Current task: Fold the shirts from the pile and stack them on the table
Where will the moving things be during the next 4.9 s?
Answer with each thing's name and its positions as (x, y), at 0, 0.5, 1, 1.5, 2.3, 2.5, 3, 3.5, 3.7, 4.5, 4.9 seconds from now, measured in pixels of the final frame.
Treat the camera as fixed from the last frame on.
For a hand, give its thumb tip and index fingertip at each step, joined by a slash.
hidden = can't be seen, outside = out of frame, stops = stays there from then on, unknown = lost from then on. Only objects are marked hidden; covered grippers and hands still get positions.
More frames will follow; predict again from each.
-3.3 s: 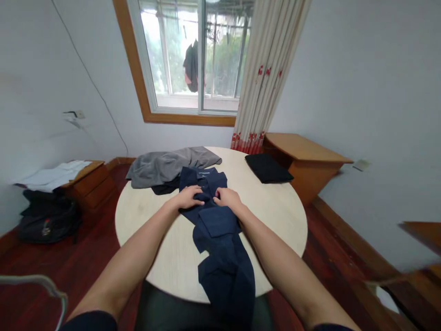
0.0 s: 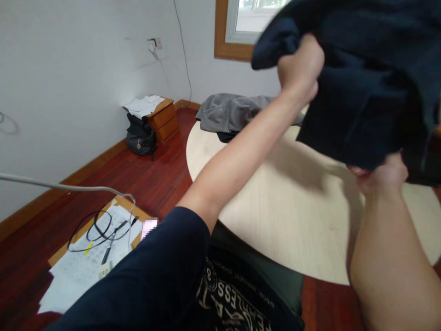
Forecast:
navy blue shirt: (362, 78) (253, 107) (255, 101) (250, 101) stops
black shirt: (399, 150) (399, 150) (399, 150) (398, 150) (283, 147) (278, 145) (297, 148) (289, 170) (284, 171) (276, 170) (277, 170)
left hand: (299, 51)/(316, 70) (248, 109)/(241, 113) (265, 124)/(261, 113) (266, 138)/(266, 128) (295, 171)/(295, 152) (300, 157)/(294, 152) (297, 147)/(293, 140) (267, 124)/(263, 118) (276, 155)/(277, 139) (270, 164)/(269, 161) (275, 161)/(272, 160)

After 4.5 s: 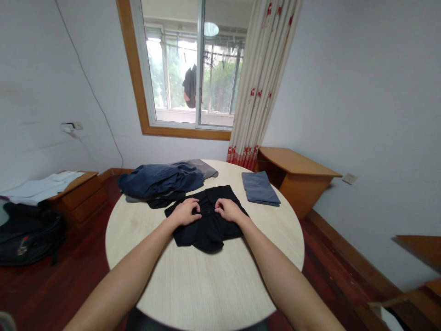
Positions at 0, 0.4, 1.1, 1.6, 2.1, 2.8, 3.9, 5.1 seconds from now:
black shirt: (207, 219) (208, 219) (211, 218) (206, 215) (207, 213) (203, 214) (207, 210) (167, 169)
left hand: (200, 217)/(199, 214) (202, 213)/(200, 213) (196, 209)/(195, 207) (168, 182)/(170, 185) (188, 193)/(183, 181) (200, 204)/(198, 204) (208, 203)/(202, 192) (198, 197)/(198, 193)
right hand: (216, 210)/(216, 209) (218, 206)/(215, 205) (245, 186)/(245, 187) (232, 202)/(234, 195) (265, 185)/(263, 181) (229, 206)/(229, 192) (225, 187)/(216, 189) (248, 199)/(250, 196)

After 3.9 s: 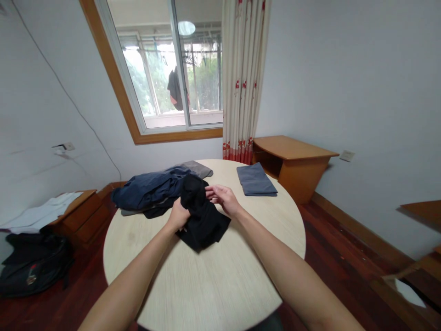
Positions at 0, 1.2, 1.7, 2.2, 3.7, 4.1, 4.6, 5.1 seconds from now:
black shirt: (201, 213) (155, 178) stops
blue-gray polo shirt with striped trim: (256, 179) (254, 180) (209, 222) (204, 221) (208, 234) (191, 190) (191, 196) (199, 208)
left hand: (201, 206)/(195, 196) (193, 201)/(192, 196) (208, 221)/(209, 206) (197, 196)/(197, 198) (193, 206)/(192, 206) (162, 188)/(161, 188) (166, 189)/(165, 189) (153, 186)/(151, 186)
right hand: (214, 187)/(208, 191) (245, 194)/(247, 191) (204, 198)/(206, 195) (218, 192)/(223, 193) (220, 202)/(219, 200) (257, 178)/(257, 177) (229, 198)/(228, 196) (244, 179)/(244, 180)

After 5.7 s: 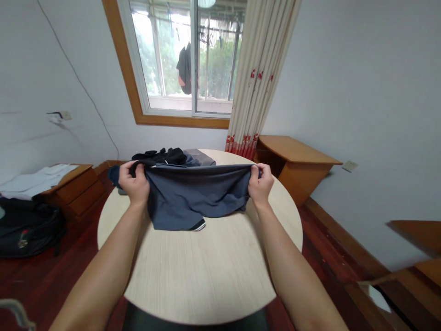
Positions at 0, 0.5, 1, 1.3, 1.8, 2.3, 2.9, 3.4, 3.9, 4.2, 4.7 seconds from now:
blue-gray polo shirt with striped trim: (198, 193) (203, 193) (212, 211) (216, 219) (184, 147) (174, 164) (178, 160) (171, 161) (162, 162) (164, 160) (159, 163)
left hand: (137, 161)/(135, 163) (161, 168)/(160, 166) (210, 212)/(211, 204) (214, 223)/(213, 217) (164, 147)/(160, 136) (173, 188)/(163, 165) (175, 171)/(164, 162) unknown
right hand: (254, 165)/(253, 167) (252, 164)/(250, 169) (207, 188)/(208, 192) (226, 177)/(226, 184) (230, 179)/(229, 187) (221, 188)/(222, 193) (220, 192)/(221, 196) (220, 194)/(220, 197) stops

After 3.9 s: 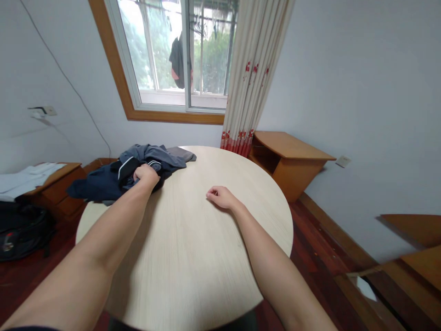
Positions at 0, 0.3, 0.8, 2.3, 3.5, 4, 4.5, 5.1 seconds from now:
blue-gray polo shirt with striped trim: (150, 161) (151, 159) (145, 162) (183, 192) (171, 220) (191, 181) (193, 187) (194, 187)
left hand: (163, 177)/(148, 168) (159, 178)/(145, 164) (147, 177)/(142, 165) (156, 165)/(165, 174) (142, 167)/(146, 166) (163, 176)/(165, 174) (186, 199)/(190, 197) (174, 183)/(180, 182)
right hand: (207, 195)/(208, 197) (208, 195)/(207, 197) (208, 196)/(209, 198) (209, 190)/(208, 196) (213, 191)/(214, 193) (228, 176)/(229, 183) (206, 186)/(215, 190) (215, 181)/(217, 186)

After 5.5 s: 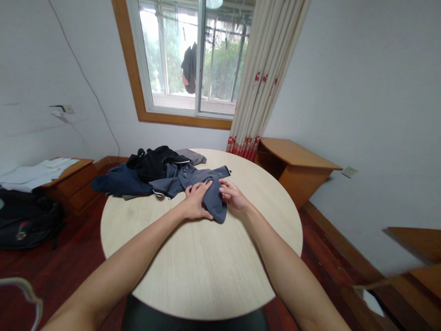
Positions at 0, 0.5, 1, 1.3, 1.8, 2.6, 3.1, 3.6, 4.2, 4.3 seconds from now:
blue-gray polo shirt with striped trim: (201, 185) (200, 186) (201, 186) (202, 186) (202, 186) (201, 188) (205, 185) (204, 183) (207, 250) (207, 247)
left hand: (213, 218)/(214, 183) (204, 195)/(209, 184) (192, 187)/(198, 182) (191, 186)/(194, 186) (199, 188)/(197, 191) (188, 180)/(188, 180) (182, 174)/(180, 175) (180, 168)/(175, 169) (183, 180)/(179, 184) (185, 185)/(183, 188)
right hand: (218, 191)/(217, 184) (220, 190)/(217, 181) (223, 186)/(223, 182) (224, 189)/(222, 185) (221, 193)/(217, 182) (223, 187)/(222, 184) (233, 179)/(234, 178) (238, 176)/(238, 177) (228, 192)/(229, 192) (224, 198)/(225, 194)

